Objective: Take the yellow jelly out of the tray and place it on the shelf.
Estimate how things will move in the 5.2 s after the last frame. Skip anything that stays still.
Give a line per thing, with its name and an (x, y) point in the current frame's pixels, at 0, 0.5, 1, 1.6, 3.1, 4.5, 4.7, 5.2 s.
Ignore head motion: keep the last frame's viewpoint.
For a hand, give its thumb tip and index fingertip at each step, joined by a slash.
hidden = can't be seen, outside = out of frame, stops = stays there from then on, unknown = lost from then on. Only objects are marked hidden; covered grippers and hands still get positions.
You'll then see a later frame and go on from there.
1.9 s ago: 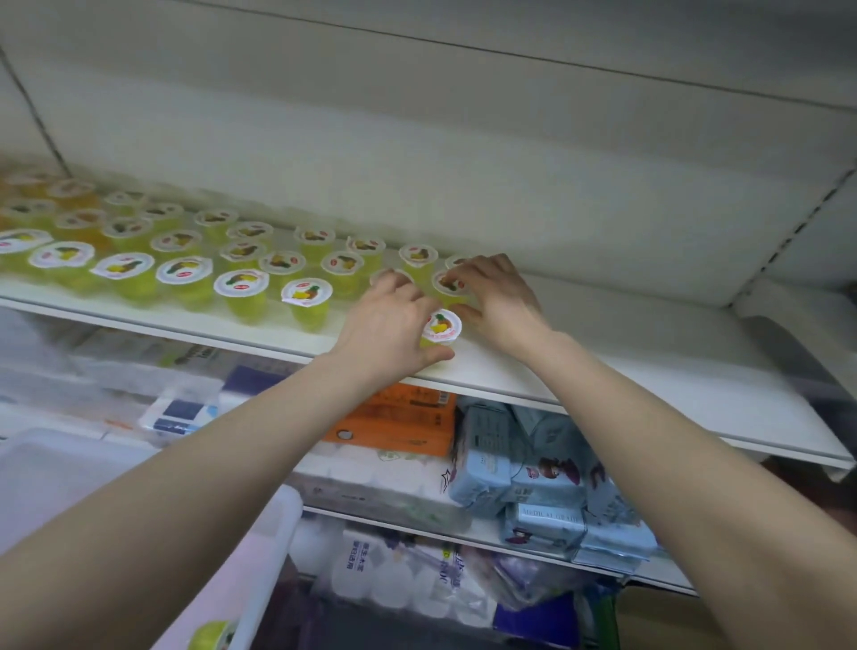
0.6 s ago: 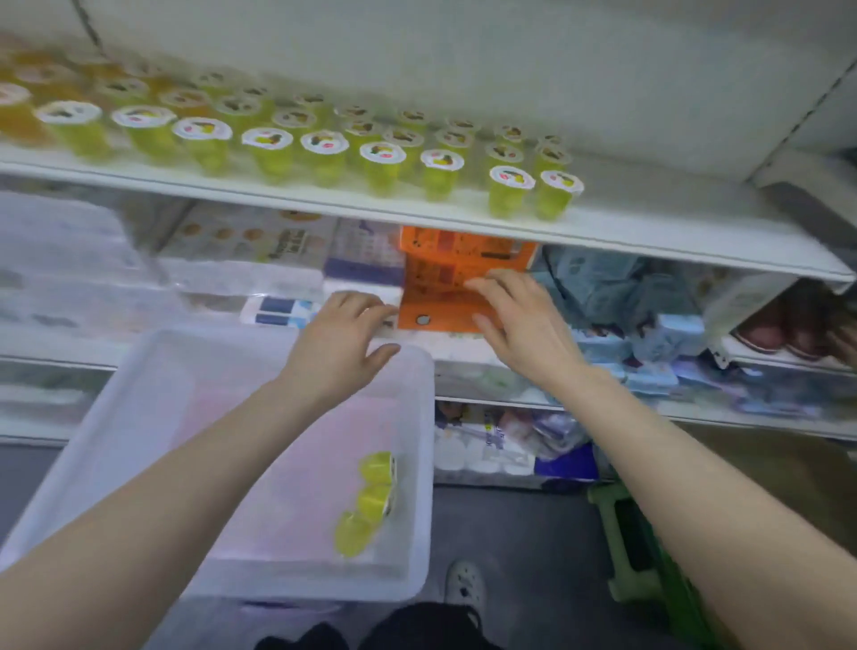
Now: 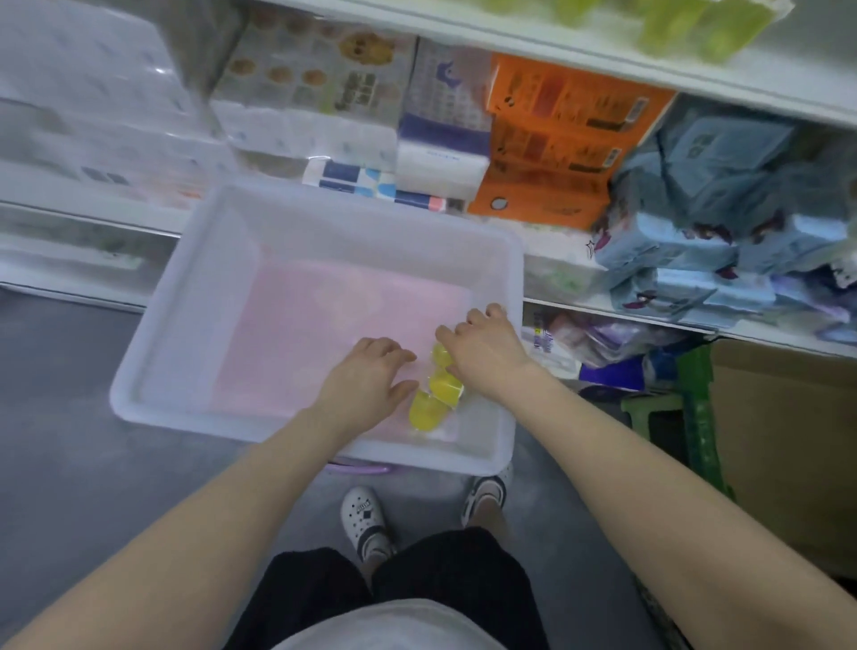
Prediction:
yellow jelly cup: (427, 411) (432, 406) (386, 347) (449, 229) outside outside stops
yellow jelly cup: (442, 355) (446, 326) (469, 315) (545, 218) outside stops
left hand: (411, 383)/(407, 361) (439, 423)/(420, 388) (388, 361)/(375, 319) (457, 262)/(450, 210) outside (683, 74)/(668, 19) (512, 232)/(492, 197) (391, 403)/(379, 411)
right hand: (457, 359)/(448, 334) (471, 349)/(458, 317) (474, 337)/(467, 296) (531, 235)/(546, 193) outside (775, 28)/(760, 4) (596, 197)/(585, 172) (462, 390)/(446, 364)

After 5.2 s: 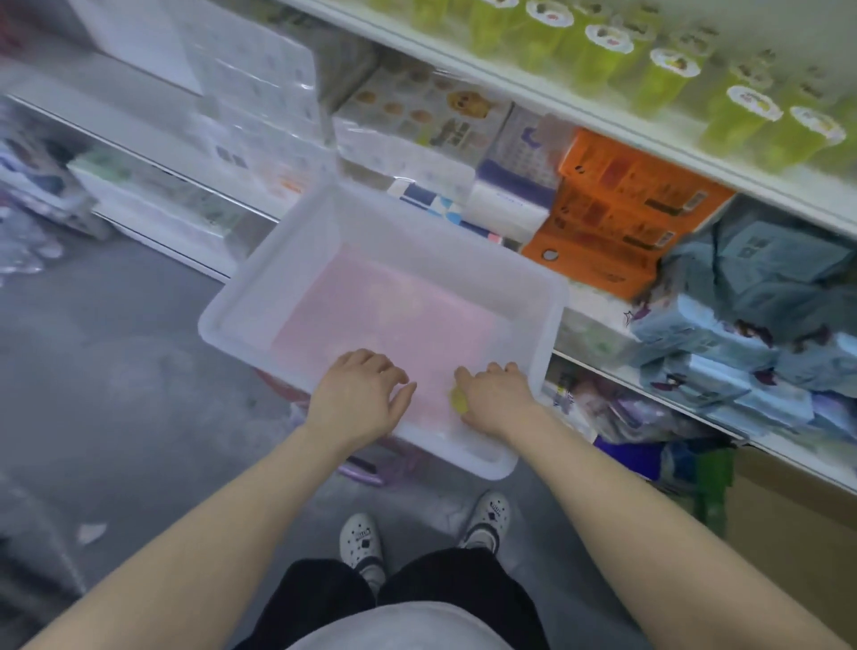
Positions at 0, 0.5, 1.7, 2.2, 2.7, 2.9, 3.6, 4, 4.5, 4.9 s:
yellow jelly cup: outside outside outside outside outside (852, 131) (836, 146) (836, 146) outside outside
yellow jelly cup: (461, 401) (480, 342) outside stops
yellow jelly cup: (801, 138) (801, 138) (803, 132) (816, 146) stops
left hand: (408, 387)/(395, 395) (403, 391)/(393, 400) (817, 155)/(812, 112) (837, 160)/(823, 129) (843, 97)/(829, 66) (825, 98)/(813, 74) (849, 82)/(816, 67) (854, 65)/(841, 39) (845, 111)/(840, 78) outside/(855, 54)
right hand: (472, 402)/(464, 376) (476, 351)/(481, 313) outside outside outside outside outside outside outside outside

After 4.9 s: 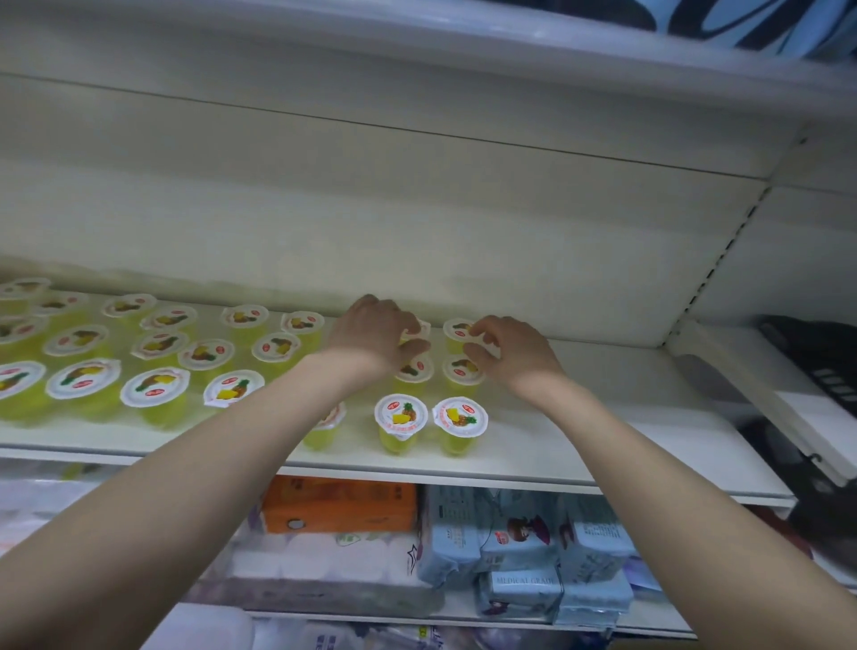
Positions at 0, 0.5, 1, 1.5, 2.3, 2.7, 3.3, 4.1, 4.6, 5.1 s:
yellow jelly cup: (323, 425) (323, 425) (323, 425) (323, 425) (323, 415) (323, 410) (341, 410) (332, 418) stops
left hand: (430, 337)/(419, 321) (420, 329)/(417, 314) (433, 357)/(429, 335) (426, 373)/(422, 345) (415, 452)/(411, 390) (319, 452)/(314, 383) (345, 439)/(320, 383) (370, 368)/(346, 346) (377, 325)/(362, 309) (372, 320)/(367, 301)
right hand: (468, 345)/(473, 334) (460, 336)/(464, 326) (457, 356)/(459, 345) (450, 373)/(457, 351) (453, 436)/(459, 391) (392, 426)/(404, 376) (376, 437)/(401, 393) (391, 366)/(410, 356) (404, 325)/(412, 311) (404, 329)/(409, 314)

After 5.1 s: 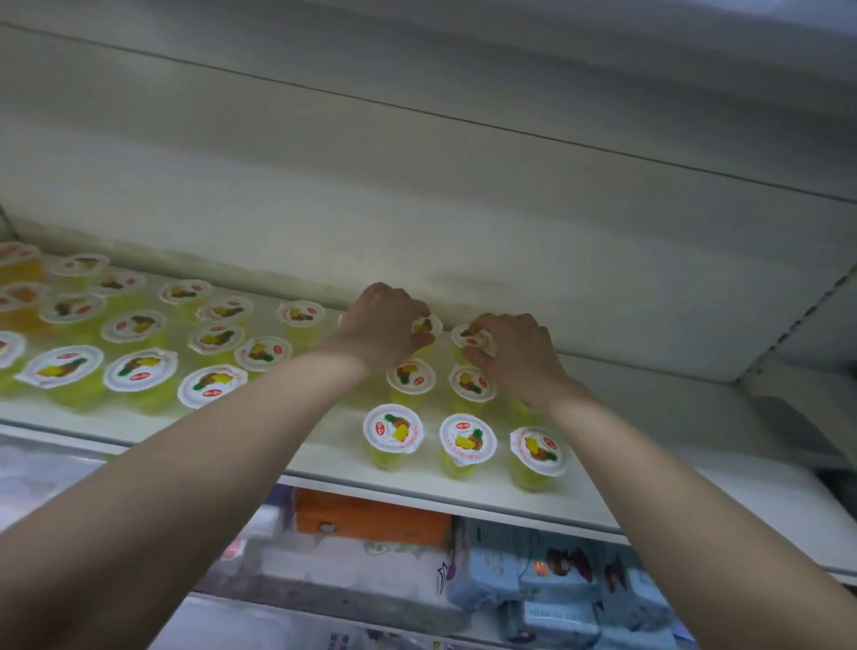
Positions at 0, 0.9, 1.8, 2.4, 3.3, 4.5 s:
yellow jelly cup: (212, 389) (297, 405) (331, 417) stops
yellow jelly cup: (142, 379) hidden (274, 405) stops
left hand: (435, 331)/(428, 309) (274, 403)/(282, 360) (267, 430)/(270, 384) (282, 357)/(275, 325) (311, 314)/(309, 288) (294, 362)/(313, 331)
right hand: (467, 343)/(471, 326) (313, 415)/(335, 380) (309, 432)/(335, 398) (314, 351)/(338, 339) (340, 317)/(363, 308) (327, 361)/(353, 342)

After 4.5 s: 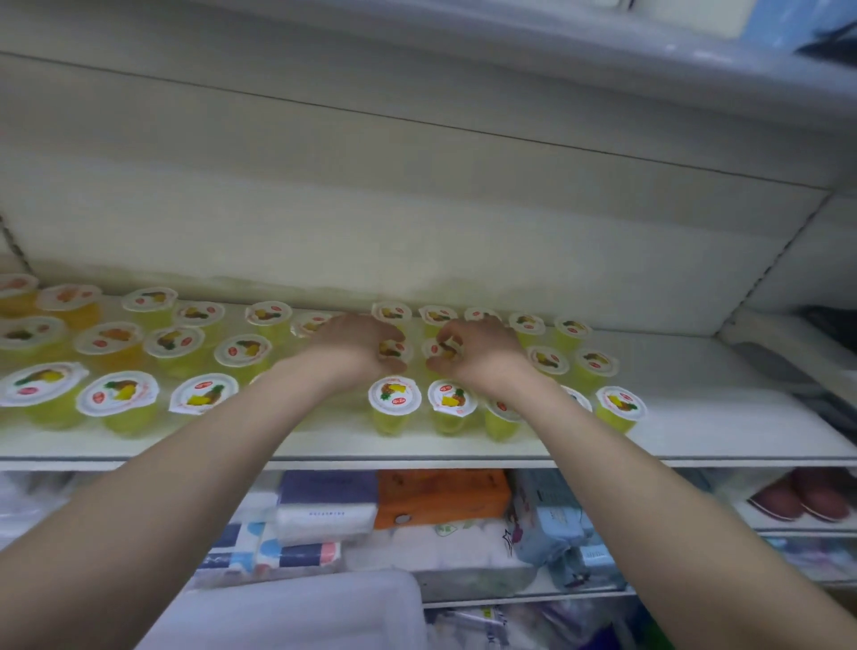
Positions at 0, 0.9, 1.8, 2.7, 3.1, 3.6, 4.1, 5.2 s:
yellow jelly cup: (271, 390) (271, 390) (314, 397) (325, 402) (325, 402) (325, 402) (325, 402) (334, 401)
yellow jelly cup: (205, 397) (205, 397) (238, 403) (255, 404) stops
left hand: (405, 363)/(406, 334) (381, 422)/(383, 358) (235, 428)/(240, 373) (275, 312)/(275, 288) (288, 309)/(289, 293) (275, 326)/(274, 304) (286, 356)/(288, 321) (234, 432)/(226, 367)
right hand: (430, 358)/(440, 340) (425, 394)/(435, 360) (292, 410)/(305, 377) (296, 327)/(314, 314) (314, 315)/(329, 305) (305, 330)/(323, 323) (318, 350)/(341, 337) (304, 406)/(330, 370)

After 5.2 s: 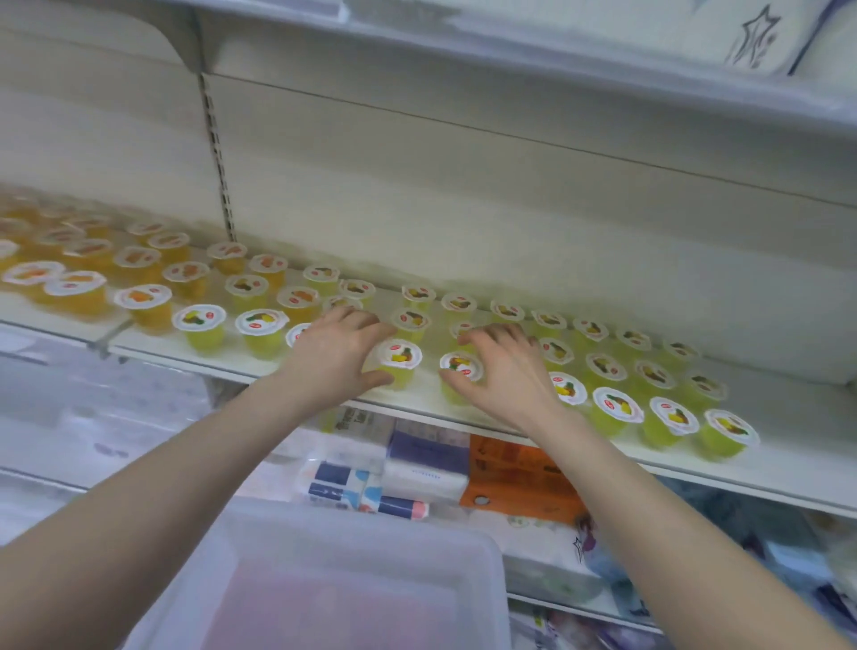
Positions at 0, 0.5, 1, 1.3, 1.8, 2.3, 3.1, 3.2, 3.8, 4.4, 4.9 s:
yellow jelly cup: (461, 374) hidden hidden hidden (438, 361) stops
yellow jelly cup: (300, 336) (314, 344) (344, 352) stops
left hand: (388, 382)/(386, 332) (325, 360)/(334, 319) (351, 362)/(359, 329) (341, 310)/(341, 299) (363, 318)/(367, 291) (377, 285)/(367, 264) (362, 270)/(361, 258) (342, 266)/(339, 251) (335, 276)/(341, 260) (310, 311)/(323, 286) (270, 328)/(284, 300)
right hand: (448, 370)/(462, 348) (389, 374)/(398, 344) (386, 371)/(401, 343) (399, 329)/(417, 316) (398, 317)/(413, 313) (412, 291)/(422, 282) (402, 280)/(410, 276) (385, 274)/(393, 268) (364, 279)/(368, 277) (338, 304)/(356, 295) (346, 312)/(358, 307)

